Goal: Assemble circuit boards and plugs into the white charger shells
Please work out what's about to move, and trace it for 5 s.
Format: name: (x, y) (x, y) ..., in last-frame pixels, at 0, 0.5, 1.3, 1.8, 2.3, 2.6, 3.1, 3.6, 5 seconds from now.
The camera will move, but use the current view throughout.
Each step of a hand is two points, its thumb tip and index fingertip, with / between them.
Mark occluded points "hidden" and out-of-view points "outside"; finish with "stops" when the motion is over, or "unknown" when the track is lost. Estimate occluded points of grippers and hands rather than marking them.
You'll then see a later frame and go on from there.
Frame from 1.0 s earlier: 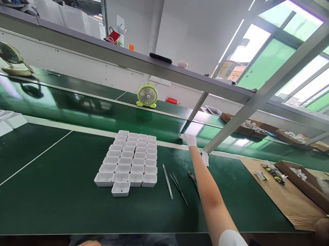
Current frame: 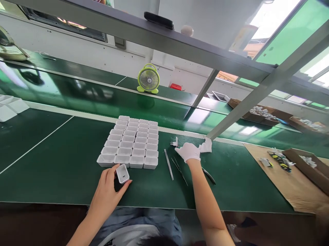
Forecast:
white charger shell: (122, 174) (153, 158) (155, 167) (155, 167) (156, 168) (156, 168) (155, 168) (172, 187) (166, 185)
circuit board with wired white plug: (176, 145) (183, 148) (170, 165) (168, 164) (168, 164) (168, 164) (165, 165) (166, 186) (161, 179)
left hand: (129, 177)/(121, 164) (155, 166)/(154, 149) (154, 167)/(160, 149) (155, 167)/(161, 148) (156, 167)/(161, 149) (155, 167)/(160, 149) (156, 169)/(160, 150) (158, 192)/(169, 165) (162, 180)/(164, 175)
right hand: (177, 146)/(183, 149) (182, 148)/(182, 137) (164, 174)/(169, 151) (163, 174)/(168, 151) (163, 173)/(168, 150) (163, 173)/(167, 150) (160, 174)/(163, 149) (165, 186)/(167, 167) (165, 187)/(171, 177)

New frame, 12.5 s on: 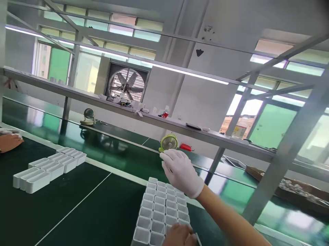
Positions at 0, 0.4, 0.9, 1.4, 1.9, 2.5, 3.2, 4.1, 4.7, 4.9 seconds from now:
flat silver metal tool: hidden outside outside outside (208, 241) (228, 231) hidden (234, 230) (233, 228) (234, 231)
left hand: (200, 245)/(196, 235) (192, 232)/(197, 230) outside outside outside outside outside outside outside outside
right hand: (164, 160)/(159, 155) (238, 203)/(234, 194) (201, 243)/(198, 229) outside/(199, 241) (208, 243)/(199, 229) (238, 228)/(241, 232) unknown

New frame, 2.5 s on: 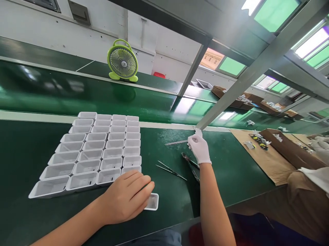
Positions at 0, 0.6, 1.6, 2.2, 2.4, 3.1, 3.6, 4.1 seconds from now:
flat silver metal tool: (178, 142) hidden (184, 139) (183, 138) (184, 139) (185, 140) (183, 138) (182, 138)

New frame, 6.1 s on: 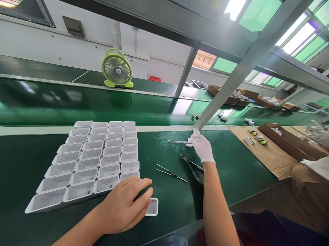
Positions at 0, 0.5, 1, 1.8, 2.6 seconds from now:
flat silver metal tool: (181, 142) (179, 142) (179, 142) (179, 142) (165, 157)
left hand: (143, 195)/(152, 192) (143, 196)/(152, 193) (143, 196)/(151, 195) (144, 197)/(151, 195) (151, 213)/(152, 206)

